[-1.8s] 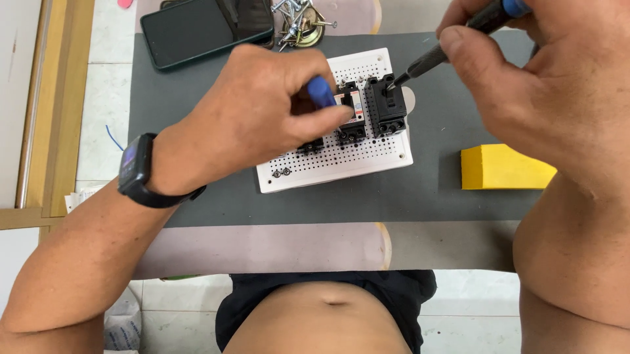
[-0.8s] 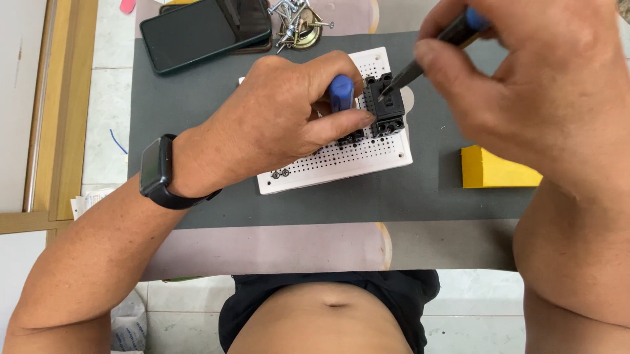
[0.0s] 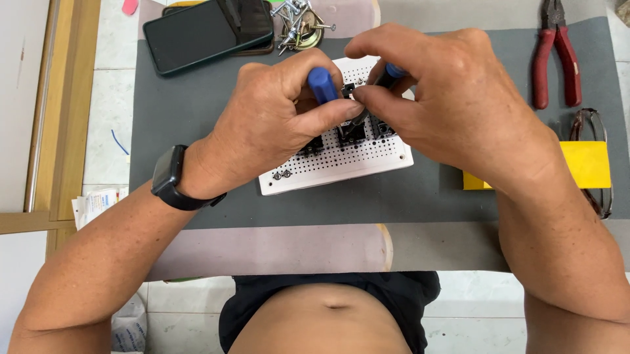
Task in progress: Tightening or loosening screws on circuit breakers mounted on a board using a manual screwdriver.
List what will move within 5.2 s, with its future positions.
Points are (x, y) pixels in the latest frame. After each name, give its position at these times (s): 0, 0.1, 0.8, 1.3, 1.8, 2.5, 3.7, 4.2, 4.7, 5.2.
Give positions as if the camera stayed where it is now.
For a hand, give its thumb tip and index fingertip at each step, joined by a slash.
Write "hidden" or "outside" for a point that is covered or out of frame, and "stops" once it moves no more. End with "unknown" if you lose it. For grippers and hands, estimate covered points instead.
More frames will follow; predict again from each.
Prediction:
blue-handled flat screwdriver: (326, 93) (325, 93) (238, 48) (225, 138) hidden hidden hidden hidden hidden hidden
black screwdriver with blue cap: (378, 92) (379, 92) (369, 113) (356, 115) (349, 112) (352, 110) (353, 111) (352, 112) (360, 107) (358, 107)
left hand: (354, 110)/(336, 99) (353, 110)/(336, 98) (284, 59)/(256, 43) (242, 94)/(221, 83) (280, 169)/(280, 92) (283, 171)/(283, 95) stops
right hand: (369, 89)/(354, 52) (369, 91)/(354, 56) (367, 121)/(322, 81) (361, 118)/(310, 85) (346, 118)/(310, 80) (351, 116)/(309, 69) (356, 118)/(304, 67) (352, 118)/(303, 71) (342, 117)/(325, 74) (341, 108)/(318, 72)

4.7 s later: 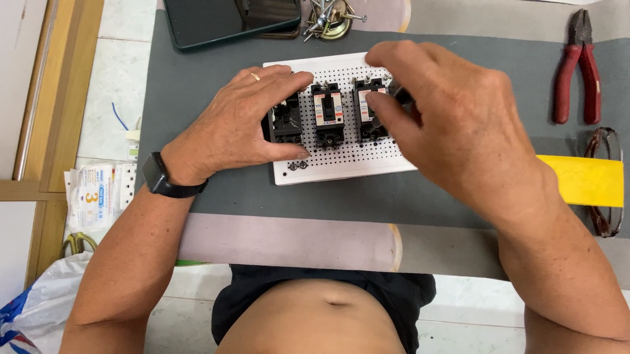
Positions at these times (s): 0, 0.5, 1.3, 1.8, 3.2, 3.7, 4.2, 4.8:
black screwdriver with blue cap: (399, 99) (397, 99) (401, 102) (403, 104) (389, 108) (387, 111) (390, 109) (400, 101)
right hand: (376, 108)/(368, 60) (377, 98)/(361, 57) (372, 96)/(394, 109) (380, 100)/(396, 102) (394, 113)/(358, 78) (395, 117)/(355, 86) (380, 110)/(358, 77) (400, 105)/(368, 63)

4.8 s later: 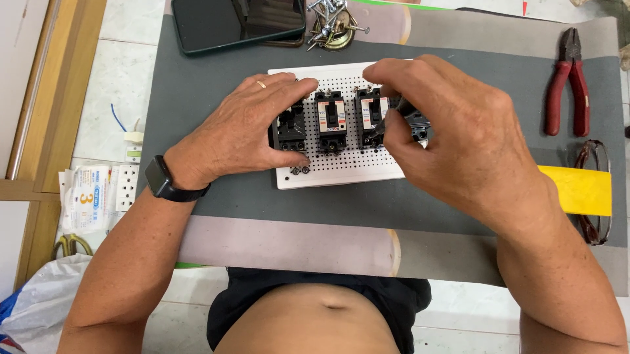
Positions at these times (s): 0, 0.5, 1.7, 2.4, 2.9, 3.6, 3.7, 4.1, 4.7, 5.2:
black screwdriver with blue cap: (403, 108) (400, 111) (410, 163) (398, 167) (398, 166) (399, 158) (397, 152) (388, 142) (391, 138) (409, 139)
right hand: (402, 112)/(374, 72) (395, 114)/(367, 76) (411, 163)/(407, 147) (407, 173)/(397, 170) (405, 166)/(397, 164) (405, 158)/(389, 141) (400, 155)/(385, 137) (391, 143)/(374, 118) (391, 151)/(379, 132) (406, 138)/(438, 130)

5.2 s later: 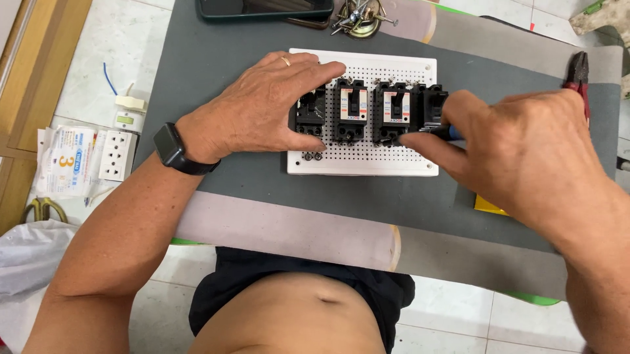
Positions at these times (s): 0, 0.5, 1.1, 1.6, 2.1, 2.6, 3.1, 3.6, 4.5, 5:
black screwdriver with blue cap: (433, 133) (420, 137) (410, 128) (429, 132) (463, 142) (458, 127) (436, 114) (439, 121) (436, 114) (444, 109)
right hand: (430, 132)/(465, 127) (420, 140)/(444, 118) (408, 126)/(430, 114) (433, 135)/(457, 129) (485, 129)/(489, 139) (475, 109)/(479, 117) (437, 101)/(431, 75) (441, 109)/(435, 88) (435, 112)/(426, 90) (440, 114)/(428, 83)

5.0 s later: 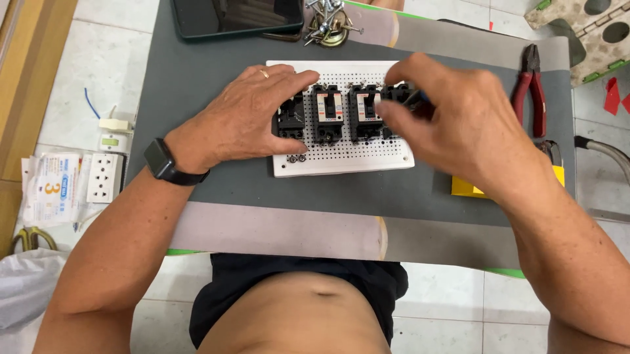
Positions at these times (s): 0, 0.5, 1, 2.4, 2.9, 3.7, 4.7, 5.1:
black screwdriver with blue cap: (411, 106) (410, 112) (407, 106) (406, 97) (405, 106) (406, 100) (415, 93) (413, 95)
left hand: (296, 151)/(312, 77) (294, 151)/(311, 79) (295, 152)/(314, 78) (288, 145)/(306, 71) (293, 136)/(300, 70) (289, 116)/(287, 61) (275, 95)/(282, 48) (288, 149)/(300, 69)
right hand: (409, 111)/(395, 85) (403, 95)/(401, 82) (414, 113)/(396, 68) (402, 81)/(402, 64) (401, 107)/(379, 83) (416, 103)/(387, 62) (409, 91)/(401, 64) (404, 90)/(403, 63)

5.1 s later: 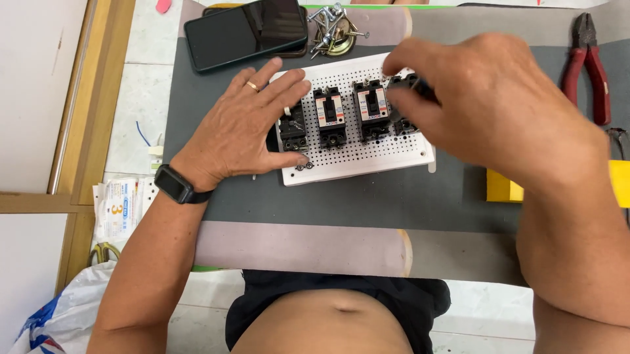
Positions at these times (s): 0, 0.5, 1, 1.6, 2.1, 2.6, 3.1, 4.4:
black screwdriver with blue cap: (415, 93) (406, 101) (414, 95) (405, 102) (421, 85) (401, 97) (412, 90) hidden
left hand: (301, 161)/(304, 81) (301, 151)/(302, 88) (297, 151)/(305, 118) (286, 115)/(292, 83) (313, 138)/(312, 101) (450, 323)/(429, 305) (354, 227)/(335, 208) (323, 121)/(323, 90)
right hand: (405, 90)/(399, 62) (408, 100)/(385, 69) (406, 94)/(399, 74) (406, 104)/(378, 73) (411, 87)/(404, 58) (409, 99)/(387, 63) (404, 94)/(394, 75) (398, 101)/(358, 65)

